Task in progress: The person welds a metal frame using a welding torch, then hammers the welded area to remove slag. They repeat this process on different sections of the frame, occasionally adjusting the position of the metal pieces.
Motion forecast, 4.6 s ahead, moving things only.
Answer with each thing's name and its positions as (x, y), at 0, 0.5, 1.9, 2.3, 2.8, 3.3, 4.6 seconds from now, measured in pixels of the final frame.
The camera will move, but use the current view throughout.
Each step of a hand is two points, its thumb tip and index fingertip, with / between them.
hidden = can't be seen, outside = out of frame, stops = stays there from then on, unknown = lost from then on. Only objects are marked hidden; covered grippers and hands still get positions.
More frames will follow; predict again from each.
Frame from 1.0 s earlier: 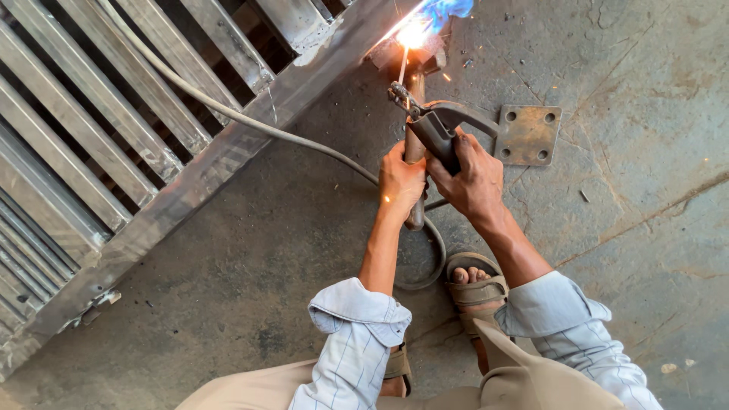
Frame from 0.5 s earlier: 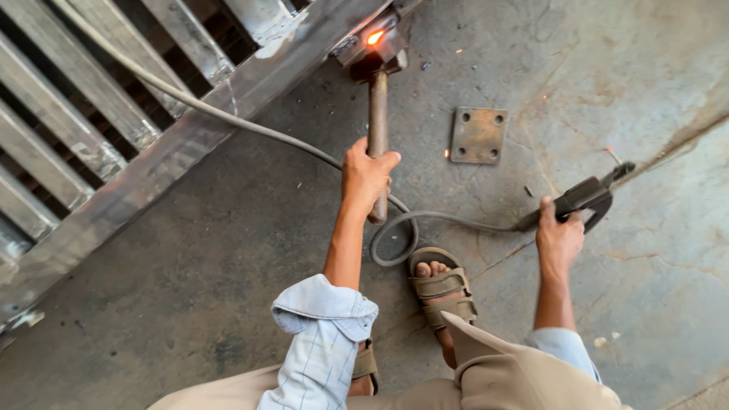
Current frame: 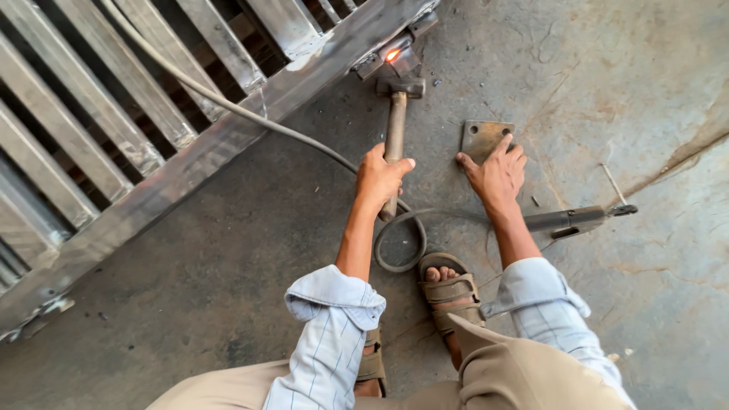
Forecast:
wooden-handled hammer: (395, 128) (363, 134) (313, 180) (312, 180) (312, 180) (313, 179) (321, 180)
square metal plate with four holes: (486, 141) (470, 125) (418, 71) (418, 72) (421, 69) (423, 64) (416, 64)
left hand: (409, 162)/(398, 160) (351, 176)/(337, 161) (295, 212)/(288, 195) (297, 213)/(286, 185) (298, 213)/(285, 187) (302, 211)/(288, 197) (313, 209)/(297, 203)
right hand: (458, 159)/(514, 137) (499, 128)/(457, 123) (413, 86)/(410, 71) (407, 85)/(413, 72) (410, 83)/(412, 73) (413, 80)/(410, 70) (417, 82)/(416, 68)

